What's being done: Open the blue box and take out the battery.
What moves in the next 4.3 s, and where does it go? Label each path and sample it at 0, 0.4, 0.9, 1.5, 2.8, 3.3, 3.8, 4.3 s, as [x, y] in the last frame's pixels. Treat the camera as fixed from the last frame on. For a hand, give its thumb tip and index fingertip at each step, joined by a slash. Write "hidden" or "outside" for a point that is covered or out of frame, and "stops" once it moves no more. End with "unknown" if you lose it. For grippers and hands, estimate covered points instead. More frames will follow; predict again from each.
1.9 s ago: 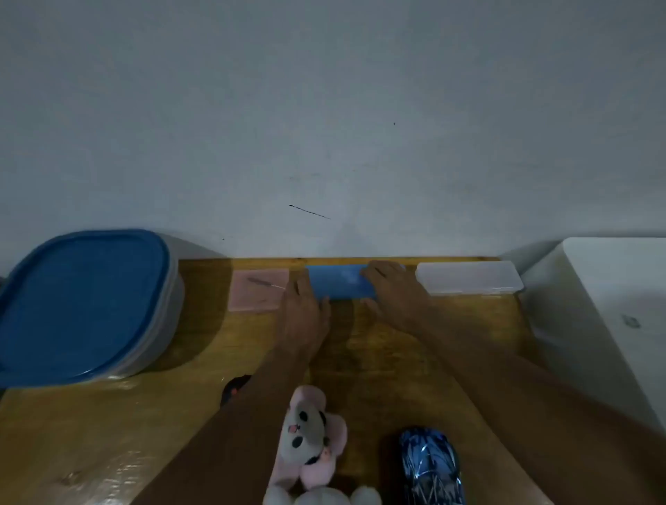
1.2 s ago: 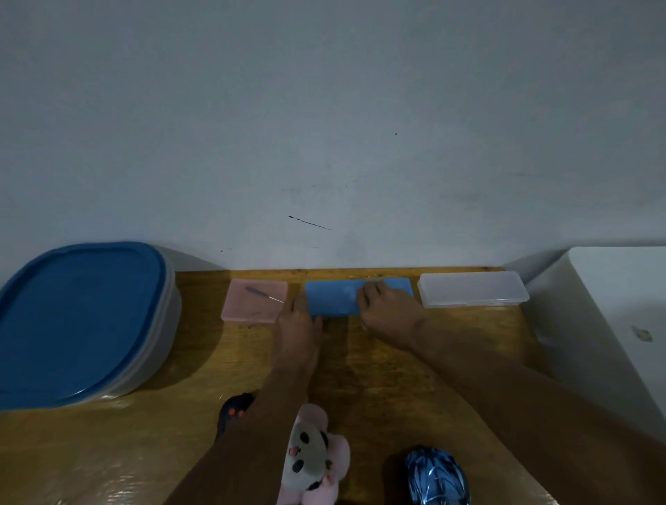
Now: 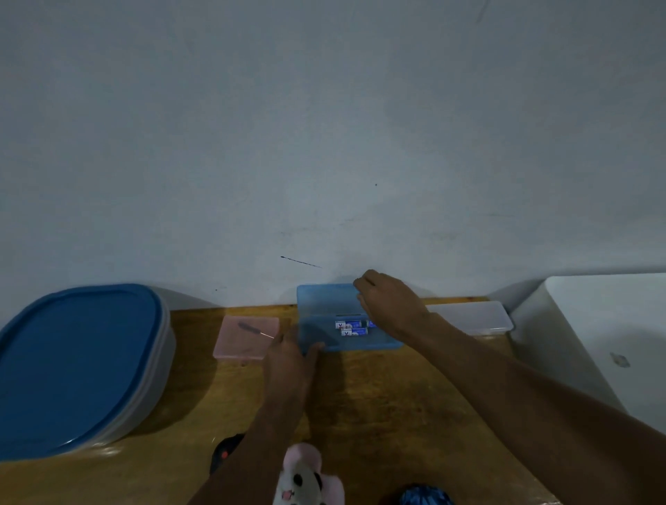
bunch of blue and white batteries: [354, 327] [354, 327] [341, 328] hidden [358, 333] [347, 385] hidden hidden
right hand: [372, 308]/[365, 296] [348, 327]/[349, 314] [341, 333]/[345, 323] [345, 334]/[350, 331] [339, 330]/[361, 332] [335, 392]/[348, 378] [334, 395]/[342, 381] [333, 396]/[340, 378]

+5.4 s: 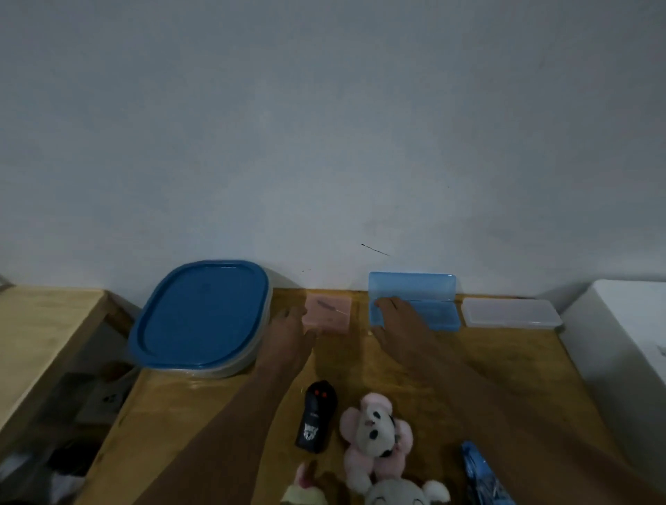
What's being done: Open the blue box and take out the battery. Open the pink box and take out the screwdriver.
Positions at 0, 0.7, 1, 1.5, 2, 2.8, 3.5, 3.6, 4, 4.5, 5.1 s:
blue plastic box: [414, 301] [414, 301] [415, 304] [415, 316] [412, 315] [420, 315] stops
left hand: [318, 326]/[309, 310] [385, 289]/[366, 286] [386, 284]/[369, 277] [385, 315]/[373, 302] [378, 322]/[374, 317] [314, 333]/[309, 322] [315, 327]/[311, 311] [316, 327]/[312, 312] [316, 329]/[312, 314] [313, 328]/[312, 316] [318, 323]/[311, 325]
right hand: [373, 321]/[376, 302] [445, 298]/[456, 284] [444, 296]/[458, 277] [457, 318]/[453, 308] [453, 323]/[449, 315] [367, 322]/[371, 303] [332, 328]/[340, 309] [330, 332]/[345, 319] [325, 330]/[339, 316] [344, 331]/[348, 321] [333, 296]/[338, 296]

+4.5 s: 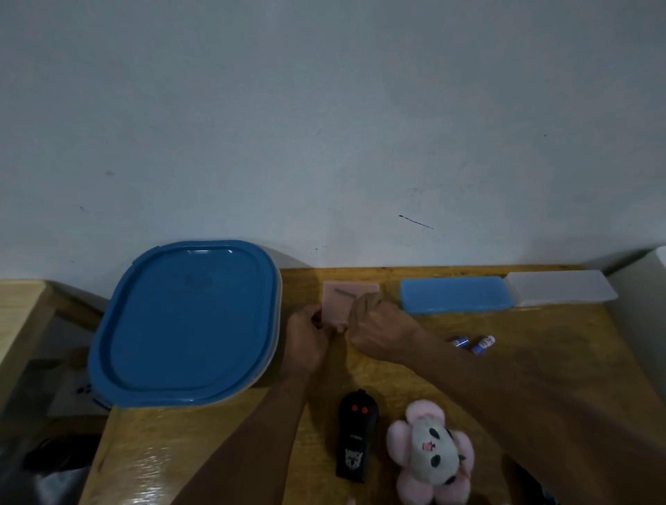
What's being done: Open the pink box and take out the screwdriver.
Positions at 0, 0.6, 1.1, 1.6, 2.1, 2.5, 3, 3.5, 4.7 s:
pink plastic box: [350, 303] [351, 301] [350, 294] [349, 294] [355, 292] [356, 289] stops
small black-handled screwdriver: [350, 295] [350, 295] [350, 295] [350, 295] [350, 295] [350, 295] [350, 295] [350, 302] [583, 381]
left hand: [339, 321]/[335, 304] [346, 316]/[336, 318] [342, 316]/[341, 321] [337, 311]/[336, 320] [339, 312]/[343, 313] [341, 315]/[345, 325] [340, 310]/[339, 317] [339, 317]/[336, 296] [549, 410]/[524, 383]
right hand: [375, 321]/[379, 308] [365, 282]/[368, 280] [363, 285]/[367, 271] [369, 290]/[362, 275] [372, 253]/[384, 260] [377, 263]/[387, 259] [362, 290]/[359, 293] [362, 299]/[358, 298] [605, 385]/[589, 376]

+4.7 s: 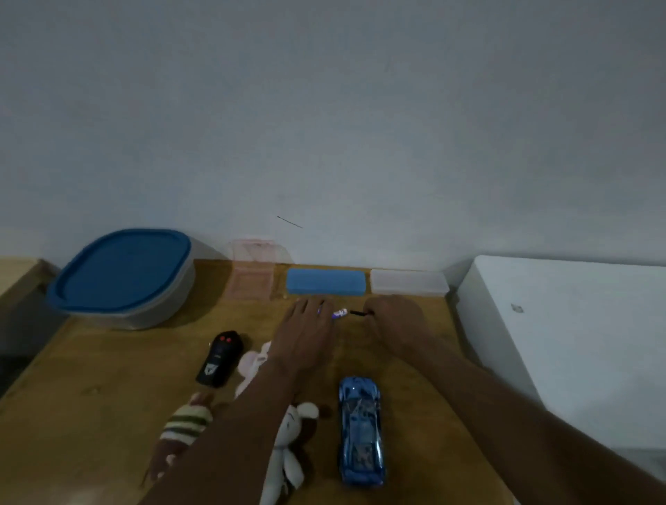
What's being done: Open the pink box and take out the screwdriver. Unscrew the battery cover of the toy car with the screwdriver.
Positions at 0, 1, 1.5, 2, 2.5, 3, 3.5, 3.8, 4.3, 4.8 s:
small black-handled screwdriver: [362, 313] [473, 429] [485, 433] [464, 387] [383, 346] [381, 358] [401, 348] [404, 355] [402, 361] [403, 361]
blue toy car: [361, 430] [347, 405] [350, 404] [345, 380] [330, 375] [364, 370] [365, 354] stops
black battery cover: hidden hidden hidden hidden [330, 373] [364, 368] [366, 353] stops
left hand: [332, 327]/[327, 315] [391, 423]/[361, 378] [390, 427]/[358, 376] [362, 374]/[364, 377] [322, 371]/[340, 370] [352, 395]/[351, 322] [358, 381]/[349, 306] [362, 386]/[351, 306] [357, 384]/[351, 307] [358, 379]/[354, 306]
right hand: [369, 313]/[367, 312] [422, 405]/[426, 408] [433, 403]/[433, 407] [418, 343]/[416, 346] [390, 319]/[390, 311] [391, 319]/[390, 297] [395, 306]/[397, 289] [393, 309]/[393, 291] stops

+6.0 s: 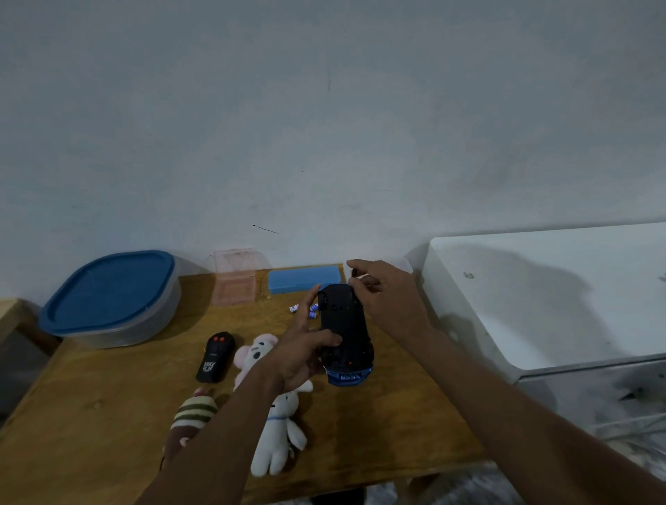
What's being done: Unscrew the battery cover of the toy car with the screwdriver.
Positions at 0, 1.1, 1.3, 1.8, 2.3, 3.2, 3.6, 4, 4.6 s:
small black-handled screwdriver: [364, 276] [361, 275] [363, 274] [366, 274] [373, 285] [444, 383] [456, 413] [457, 415] [456, 421]
blue toy car: [346, 334] [343, 335] [343, 333] [346, 335] [351, 338] [393, 395] [400, 402] [402, 404] [390, 381]
black battery cover: [344, 325] [342, 323] [342, 323] [345, 324] [350, 327] [392, 388] [399, 395] [401, 396] [388, 374]
left hand: [339, 346]/[327, 289] [337, 346]/[326, 287] [338, 344]/[325, 286] [340, 344]/[330, 288] [346, 350]/[334, 292] [394, 412]/[372, 351] [402, 418]/[378, 360] [404, 419]/[379, 361] [391, 396]/[370, 338]
right hand: [353, 277]/[350, 258] [351, 277]/[346, 257] [353, 276]/[344, 259] [355, 274]/[347, 264] [358, 281]/[349, 275] [432, 371]/[433, 364] [438, 401]/[442, 398] [437, 405]/[441, 397] [415, 352]/[417, 349]

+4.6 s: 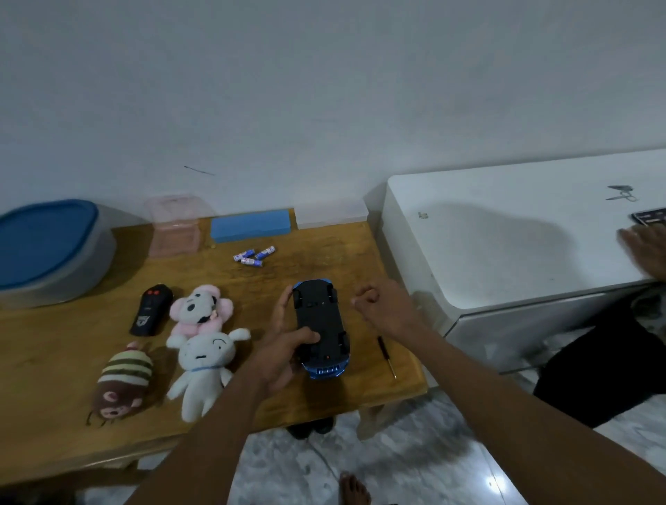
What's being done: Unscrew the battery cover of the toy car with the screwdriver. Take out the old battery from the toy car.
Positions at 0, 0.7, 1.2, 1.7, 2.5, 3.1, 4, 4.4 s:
blue toy car: [321, 328] [277, 304] [275, 308] [278, 308] [288, 326] [300, 341] [293, 314] [273, 298]
black battery cover: [319, 321] [263, 297] [255, 301] [265, 299] [340, 312] [355, 364] stops
left hand: [320, 343]/[303, 286] [278, 334]/[259, 258] [278, 339]/[259, 263] [282, 340]/[261, 265] [292, 361]/[273, 285] [306, 375]/[278, 303] [294, 351]/[272, 273] [275, 327]/[250, 256]
right hand: [350, 298]/[354, 294] [280, 284]/[266, 264] [271, 288]/[263, 268] [278, 279]/[265, 270] [360, 287]/[342, 290] [367, 340]/[349, 344] [338, 271]/[325, 274] [286, 270]/[286, 276]

